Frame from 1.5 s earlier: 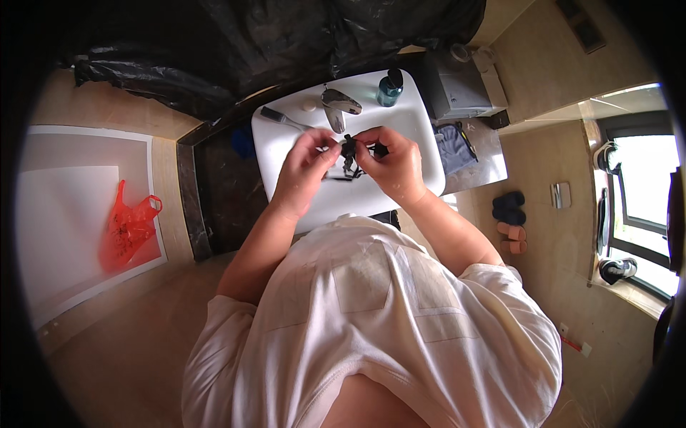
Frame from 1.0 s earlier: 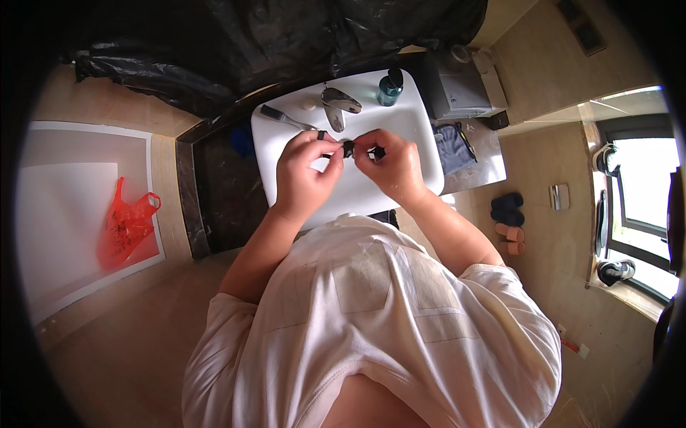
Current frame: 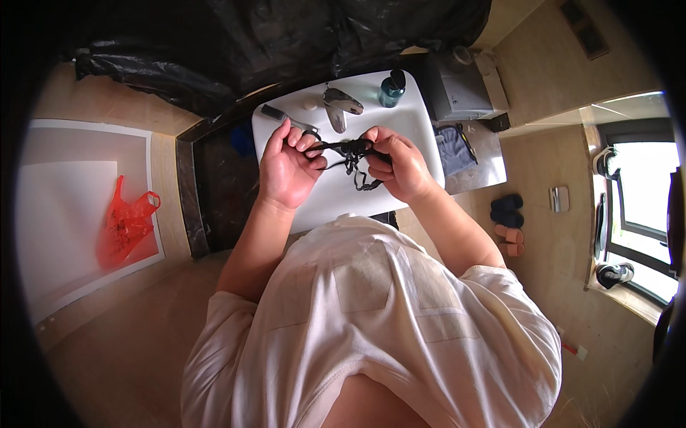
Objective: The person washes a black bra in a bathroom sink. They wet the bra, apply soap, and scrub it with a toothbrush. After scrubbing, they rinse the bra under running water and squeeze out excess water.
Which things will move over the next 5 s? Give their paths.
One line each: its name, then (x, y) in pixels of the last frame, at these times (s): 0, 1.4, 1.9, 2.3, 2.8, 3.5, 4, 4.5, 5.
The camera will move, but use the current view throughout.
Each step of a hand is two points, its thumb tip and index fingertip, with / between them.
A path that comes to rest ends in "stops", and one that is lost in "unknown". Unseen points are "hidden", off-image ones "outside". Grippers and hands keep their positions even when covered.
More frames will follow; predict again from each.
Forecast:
black fabric straps: (349, 151) (345, 154) (335, 170) (338, 169) (363, 172) (336, 169) (319, 182) (307, 188) (306, 200)
left hand: (287, 120)/(294, 143) (327, 148)/(326, 156) (292, 137)/(292, 139) (308, 161)/(311, 162) (354, 172)/(360, 165) (324, 166)/(330, 156) (316, 170)/(321, 162) (303, 171)/(313, 170) (304, 181)/(317, 185)
right hand: (374, 143)/(367, 142) (374, 153)/(373, 145) (381, 195)/(379, 191) (389, 158)/(391, 136) (372, 138)/(361, 117) (335, 168)/(335, 161) (324, 174)/(325, 164) (312, 173)/(307, 166) (315, 172)/(314, 174)

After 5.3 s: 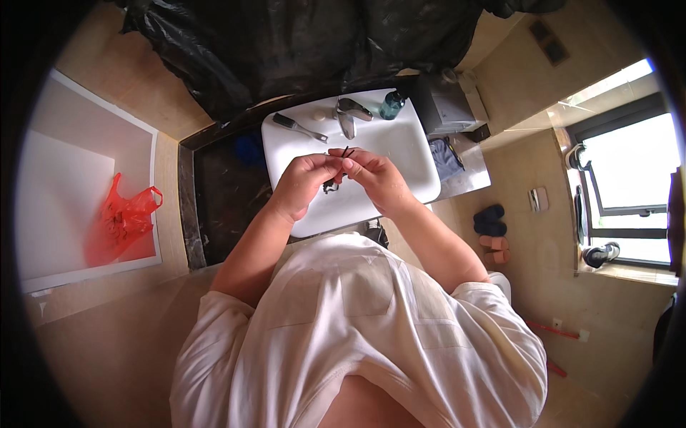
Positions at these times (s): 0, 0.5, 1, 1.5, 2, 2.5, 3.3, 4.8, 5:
black fabric straps: (333, 182) (371, 167) (358, 159) (336, 150) (333, 151) (356, 165) (364, 166) (340, 152) (357, 149)
left hand: (338, 164)/(346, 171) (373, 151)/(376, 165) (365, 164)/(367, 176) (375, 165)/(370, 176) (369, 163)/(362, 178) (345, 164)/(337, 177) (363, 146)/(361, 162) (342, 145)/(340, 159) (336, 142)/(332, 157)
right hand: (346, 158)/(337, 164) (391, 127)/(383, 136) (382, 138)/(379, 142) (370, 157)/(380, 158) (376, 143)/(386, 145) (412, 142)/(420, 143) (358, 140)/(357, 159) (343, 146)/(351, 160) (381, 116)/(379, 126)

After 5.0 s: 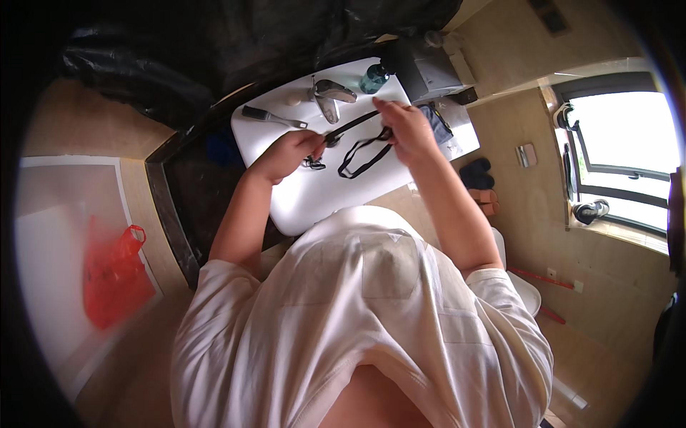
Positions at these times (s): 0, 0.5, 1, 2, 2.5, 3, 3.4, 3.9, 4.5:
black fabric straps: (348, 144) (353, 129) (317, 167) (346, 148) (321, 167) (359, 144) (368, 139) (356, 167) (342, 167)
left hand: (323, 139)/(321, 156) (314, 144)/(310, 159) (323, 144)/(327, 153) (319, 151)/(314, 166) (322, 153)/(321, 165) (328, 150)/(326, 165) (317, 156)/(315, 171) (341, 156)/(333, 167) (335, 149)/(330, 165)
right hand: (373, 105)/(370, 114) (407, 109)/(408, 113) (326, 144)/(334, 163) (381, 121)/(390, 111) (315, 145)/(326, 163) (368, 110)/(367, 124) (404, 98)/(405, 111) (366, 142)/(366, 128) (339, 138)/(360, 152)

